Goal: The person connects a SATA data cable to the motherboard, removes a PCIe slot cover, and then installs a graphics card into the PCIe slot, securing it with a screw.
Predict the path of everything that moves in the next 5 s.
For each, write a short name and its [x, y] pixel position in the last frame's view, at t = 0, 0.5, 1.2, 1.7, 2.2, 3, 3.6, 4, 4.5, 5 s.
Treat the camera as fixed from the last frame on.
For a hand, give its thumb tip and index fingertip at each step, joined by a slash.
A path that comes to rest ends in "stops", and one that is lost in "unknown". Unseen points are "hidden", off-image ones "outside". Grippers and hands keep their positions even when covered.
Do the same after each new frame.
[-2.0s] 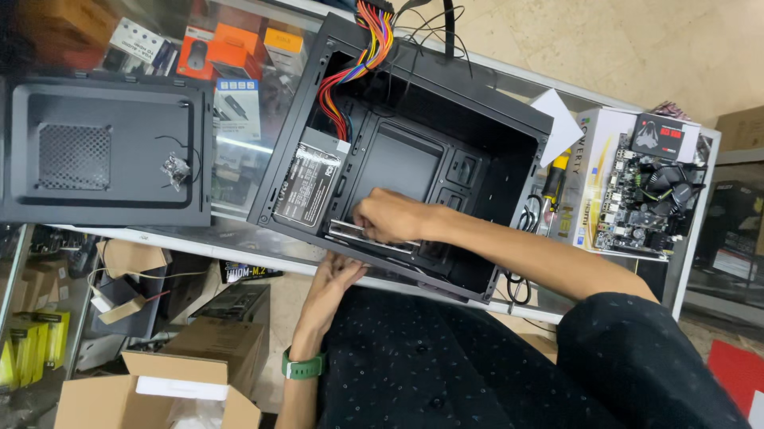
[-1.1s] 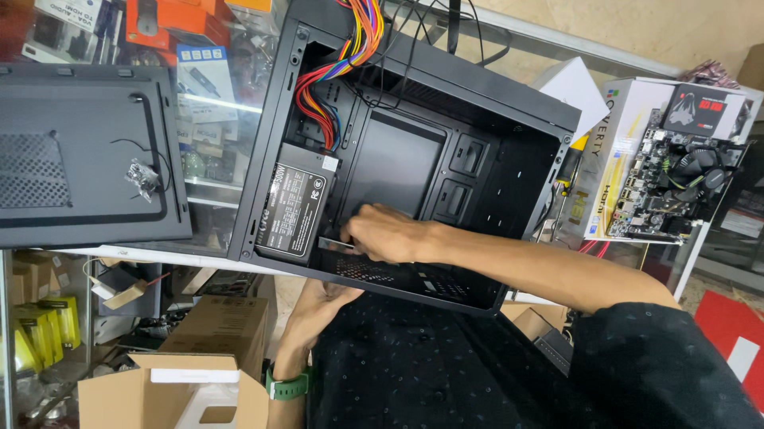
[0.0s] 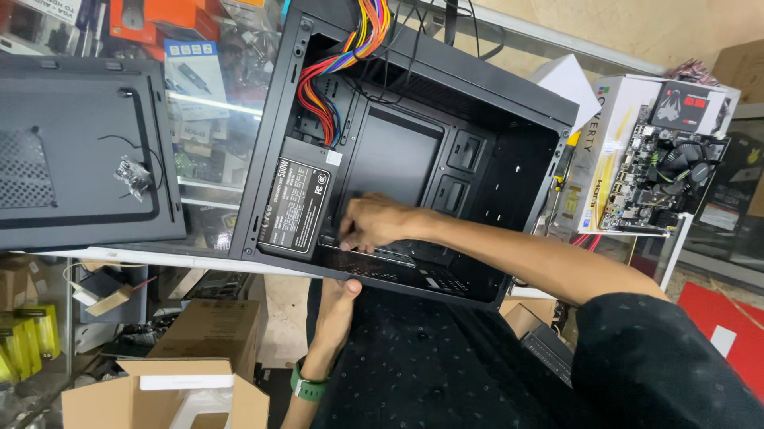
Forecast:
left hand: [354, 276]/[339, 237] [360, 272]/[342, 233] [361, 274]/[341, 234] [361, 275]/[341, 234] [358, 275]/[339, 232] [361, 276]/[344, 228] [388, 292]/[381, 261] [382, 290]/[383, 260] [386, 287]/[397, 252] [408, 287]/[428, 296]
right hand: [345, 251]/[342, 243] [340, 247]/[336, 242] [342, 251]/[341, 243] [339, 256]/[334, 251] [335, 250]/[327, 246] [339, 252]/[334, 238] [379, 251]/[381, 245] [403, 264]/[375, 244] [398, 267]/[375, 243] [407, 261]/[379, 240]

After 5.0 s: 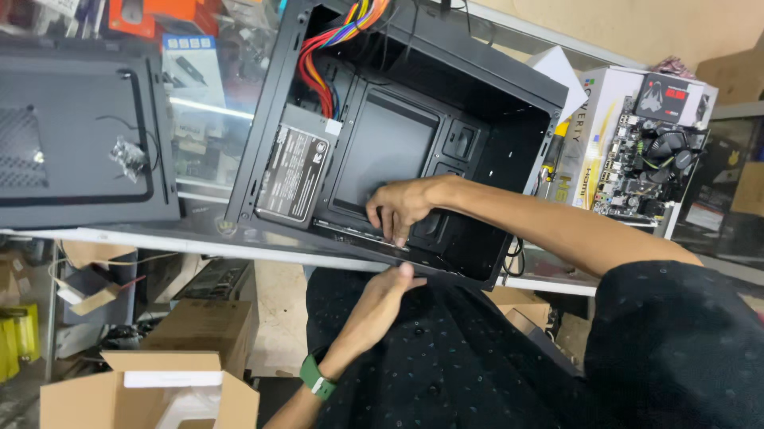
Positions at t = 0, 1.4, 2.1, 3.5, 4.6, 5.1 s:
black computer case: [394, 145] [402, 141] [402, 144] [402, 142] [406, 123] [403, 137]
left hand: [406, 260]/[425, 275] [413, 248]/[407, 233] [391, 267]/[374, 268] [424, 256]/[419, 244] [365, 245]/[311, 203] [371, 245]/[363, 224]
right hand: [403, 246]/[376, 226] [409, 243]/[390, 235] [385, 237]/[348, 225] [405, 246]/[381, 225] [377, 215]/[320, 197] [404, 235]/[325, 206]

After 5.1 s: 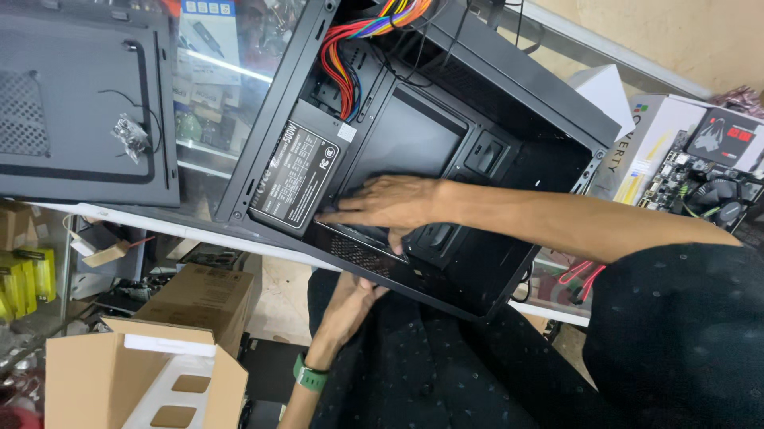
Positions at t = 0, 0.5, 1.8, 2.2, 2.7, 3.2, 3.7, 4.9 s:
black computer case: [418, 157] [419, 147] [416, 174] [411, 201] [409, 216] [367, 240] [371, 266] [380, 193]
metal I/O shield plate: [364, 242] [362, 244] [355, 251] hidden hidden hidden hidden [307, 280]
left hand: [366, 273]/[365, 239] [371, 275]/[379, 246] [346, 333]/[360, 291] [305, 333]/[306, 298] [318, 299]/[303, 287] [299, 326]/[269, 318] [298, 317]/[258, 320] [274, 274]/[339, 276]
right hand: [404, 259]/[327, 220] [402, 249]/[402, 243] [385, 274]/[378, 248] [392, 266]/[395, 235] outside outside [392, 383]/[386, 353] [327, 302]/[323, 306]

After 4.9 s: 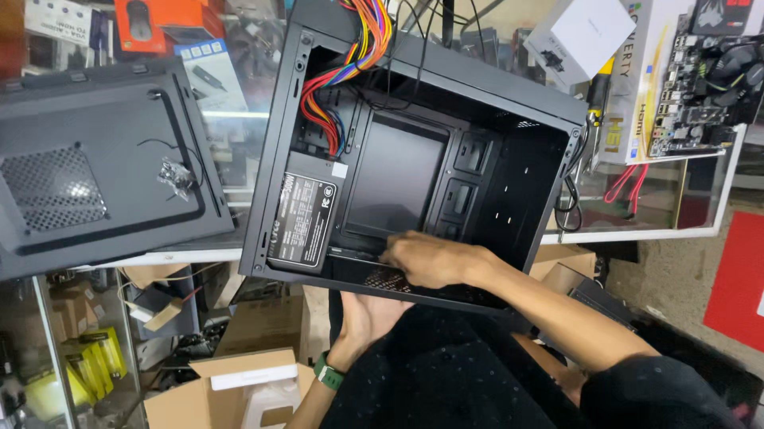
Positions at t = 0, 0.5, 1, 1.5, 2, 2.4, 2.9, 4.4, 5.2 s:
black computer case: [412, 161] [423, 167] [402, 196] [385, 199] [395, 180] [418, 167] [418, 173] [413, 171] [409, 188]
left hand: [339, 265]/[398, 251] [355, 266]/[416, 252] [357, 263]/[422, 250] [380, 282]/[395, 252] [422, 306]/[397, 277] [389, 307]/[370, 266] [349, 268]/[361, 252] [433, 282]/[439, 272] [469, 287]/[450, 281]
right hand: [398, 272]/[394, 278] [412, 272]/[390, 279] [418, 276]/[426, 283] [408, 263]/[378, 240] [413, 265]/[377, 236] [361, 255]/[357, 253] [367, 259]/[349, 264] [443, 270]/[421, 261] [433, 268]/[422, 251]

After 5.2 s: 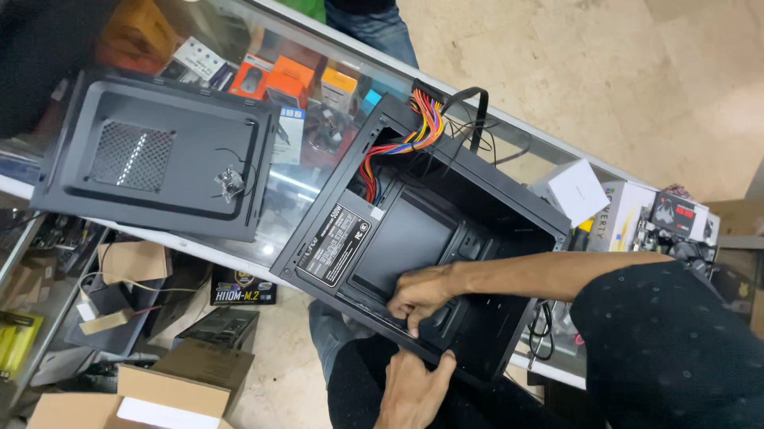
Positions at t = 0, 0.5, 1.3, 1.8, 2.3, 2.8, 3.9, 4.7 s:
multicolored power supply cable bundle: [408, 145] [408, 145] [408, 145] [408, 145] [408, 145] [408, 145] [408, 145] [394, 131]
left hand: [449, 351]/[430, 347] [451, 348]/[420, 330] [440, 360]/[426, 334] [377, 336]/[395, 317] [380, 332]/[416, 323] [381, 362]/[403, 369] [324, 232]/[359, 175] [422, 153]/[394, 121]
right hand: [415, 336]/[409, 317] [412, 337]/[407, 315] [403, 332]/[399, 307] [415, 311]/[402, 313] [405, 324]/[400, 330] [410, 307]/[403, 298] [404, 348]/[419, 347] [406, 349]/[429, 352]

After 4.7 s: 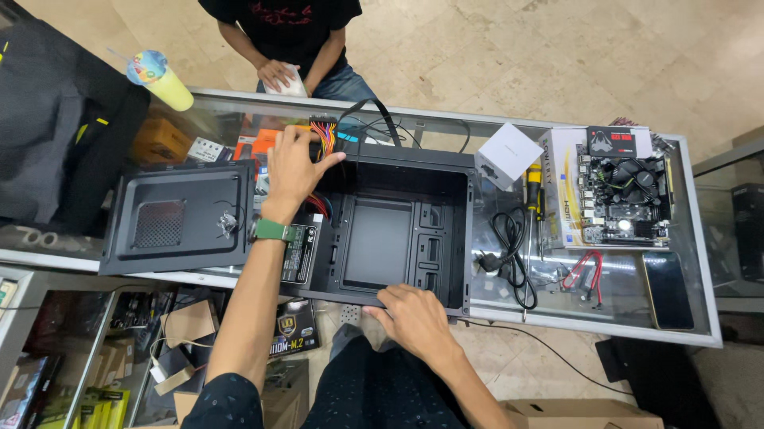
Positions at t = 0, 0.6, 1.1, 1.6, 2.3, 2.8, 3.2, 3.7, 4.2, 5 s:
black computer case: [380, 235] [375, 224] [364, 226] stops
multicolored power supply cable bundle: [320, 149] [298, 152] [310, 152] [319, 149] [319, 146] [317, 145] [319, 146] [292, 187] [289, 129] [300, 134]
black front panel cable bundle: [380, 122] [380, 122] [380, 122] [360, 124] [367, 114] [385, 92] [359, 45] [79, 81] [195, 166] [172, 185]
left hand: [344, 157]/[318, 142] [283, 138]/[287, 144] [297, 132]/[291, 118] [312, 134]/[311, 120] [321, 133]/[315, 128] [314, 128]/[316, 124] [315, 129]/[318, 126] [289, 167]/[276, 135] [140, 152]/[169, 156] [72, 179]/[94, 178]
right hand: [365, 310]/[390, 312] [367, 305]/[390, 307] [355, 229]/[361, 235] [327, 107]/[361, 122] [358, 97]/[355, 99] [409, 41]/[394, 43] outside/[345, 1] [79, 95]/[108, 123] [265, 193]/[267, 162] [278, 182]/[276, 171]

